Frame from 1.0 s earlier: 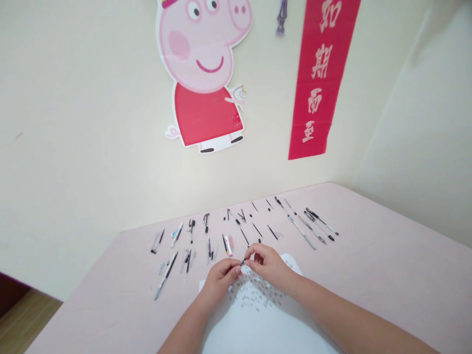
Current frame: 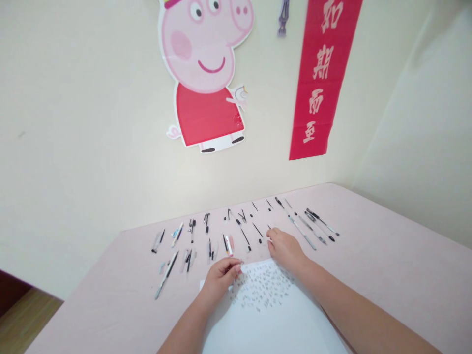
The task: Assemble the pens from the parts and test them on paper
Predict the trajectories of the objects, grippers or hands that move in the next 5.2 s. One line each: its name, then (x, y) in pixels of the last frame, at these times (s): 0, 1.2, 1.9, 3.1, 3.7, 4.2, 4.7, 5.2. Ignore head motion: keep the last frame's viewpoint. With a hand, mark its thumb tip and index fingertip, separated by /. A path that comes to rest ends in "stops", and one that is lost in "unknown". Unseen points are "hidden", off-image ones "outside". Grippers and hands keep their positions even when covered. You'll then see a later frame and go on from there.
clear pen body: hidden hidden hidden (229, 265) (227, 263) (226, 267) (231, 272) (236, 273)
black ink refill: (270, 228) (262, 228) (257, 242) (239, 249) (233, 244) (228, 242) (239, 246) (247, 254)
left hand: (242, 266)/(243, 266) (242, 266)/(242, 266) (242, 267)/(242, 268) (236, 259)/(239, 261) (232, 254)/(237, 256) (228, 253)/(235, 254) (236, 259)/(241, 261) (243, 265)/(244, 272)
right hand: (271, 242)/(268, 240) (269, 240)/(265, 235) (248, 252)/(249, 252) (276, 235)/(269, 232) (280, 235)/(276, 236) (275, 231)/(269, 232) (260, 237)/(259, 236) (257, 238)/(257, 236)

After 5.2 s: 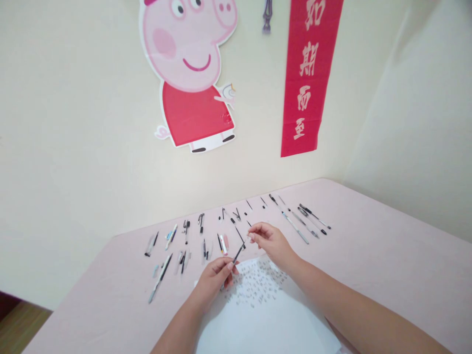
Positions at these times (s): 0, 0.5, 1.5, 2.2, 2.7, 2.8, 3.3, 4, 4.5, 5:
clear pen body: (229, 271) (229, 269) (223, 266) (224, 264) (227, 263) (227, 263) (228, 263) (230, 258) stops
clear pen front barrel: hidden hidden hidden (259, 226) (252, 228) (252, 229) (248, 236) hidden hidden hidden
left hand: (236, 263)/(237, 270) (235, 264)/(239, 268) (230, 258)/(232, 259) (231, 258)/(233, 260) (233, 261)/(234, 262) (234, 261)/(234, 261) (233, 263)/(233, 262) (229, 262)/(232, 257) stops
right hand: (249, 236)/(249, 234) (246, 242)/(245, 237) (271, 233)/(268, 230) (257, 231)/(257, 212) (254, 230)/(252, 220) (254, 230)/(251, 220) (249, 238)/(245, 227) (244, 250)/(241, 248) (244, 253)/(243, 252) (244, 244)/(250, 258)

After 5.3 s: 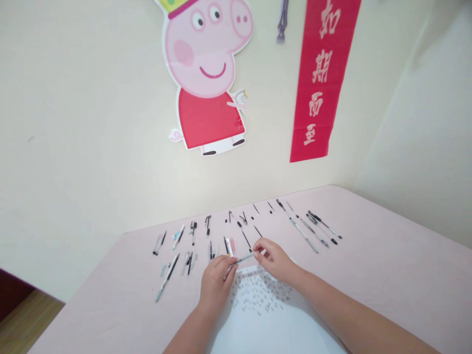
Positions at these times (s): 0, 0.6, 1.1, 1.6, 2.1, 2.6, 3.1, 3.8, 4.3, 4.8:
clear pen body: (239, 261) (239, 262) (241, 261) (241, 261) (240, 261) (240, 261) (240, 264) (245, 255) stops
right hand: (254, 254)/(254, 255) (253, 252)/(258, 262) (253, 252)/(258, 262) (253, 253)/(257, 261) (253, 254)/(257, 262) (251, 259)/(245, 253) (249, 258)/(243, 256) (258, 243)/(250, 243) (257, 243)/(251, 246) (256, 241)/(250, 239)

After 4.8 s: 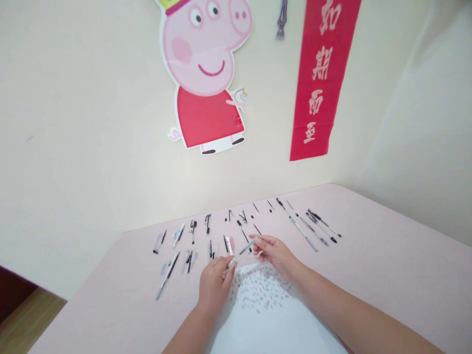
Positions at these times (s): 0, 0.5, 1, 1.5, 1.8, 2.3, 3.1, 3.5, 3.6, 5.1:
clear pen body: (243, 251) (245, 249) (247, 259) (266, 254) (274, 244) (266, 256) (253, 290) stops
left hand: (234, 264)/(236, 261) (238, 267)/(239, 272) (237, 278)/(240, 270) (219, 286)/(224, 274) (226, 292)/(231, 282) (238, 311)/(240, 294) (232, 320)/(239, 296) stops
right hand: (256, 240)/(249, 238) (254, 260)/(242, 243) (260, 252)/(253, 243) (260, 247)/(259, 244) (259, 243)/(255, 246) (248, 267)/(248, 266) (243, 307)/(240, 309) stops

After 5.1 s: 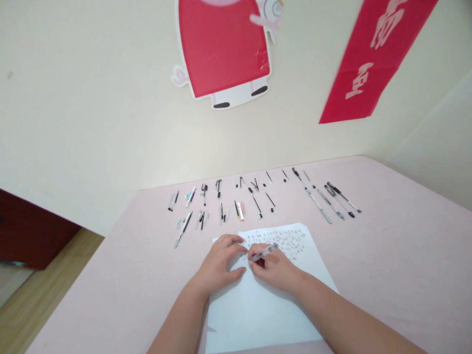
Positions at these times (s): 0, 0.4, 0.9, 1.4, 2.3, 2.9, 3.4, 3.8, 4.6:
clear pen body: (265, 253) (266, 250) (267, 253) (268, 248) (277, 258) (276, 259) (276, 259) (276, 260) (290, 246)
right hand: (255, 262)/(250, 264) (256, 261)/(252, 263) (259, 263)/(254, 264) (260, 260)/(256, 261) (268, 269)/(263, 270) (267, 269)/(262, 271) (269, 271)/(264, 273) (269, 270)/(264, 272) (271, 249)/(266, 247)

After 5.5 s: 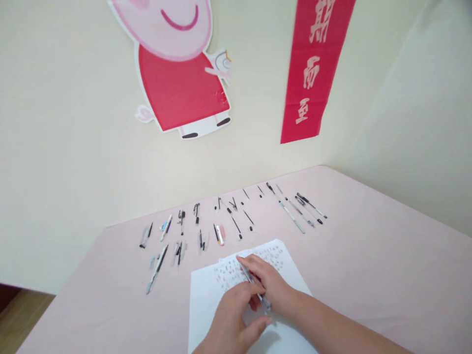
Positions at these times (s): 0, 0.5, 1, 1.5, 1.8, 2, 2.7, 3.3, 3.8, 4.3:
clear pen body: (254, 286) (244, 271) (235, 264) (234, 264) (233, 261) (232, 260) (286, 195) (285, 192) stops
left hand: (270, 322)/(265, 296) (253, 298)/(252, 284) (245, 289)/(245, 276) (244, 289)/(244, 277) (242, 288)/(244, 277) (242, 289)/(245, 276) (240, 281)/(237, 262) (239, 280)/(239, 268) (241, 282)/(241, 270) (240, 283)/(242, 273)

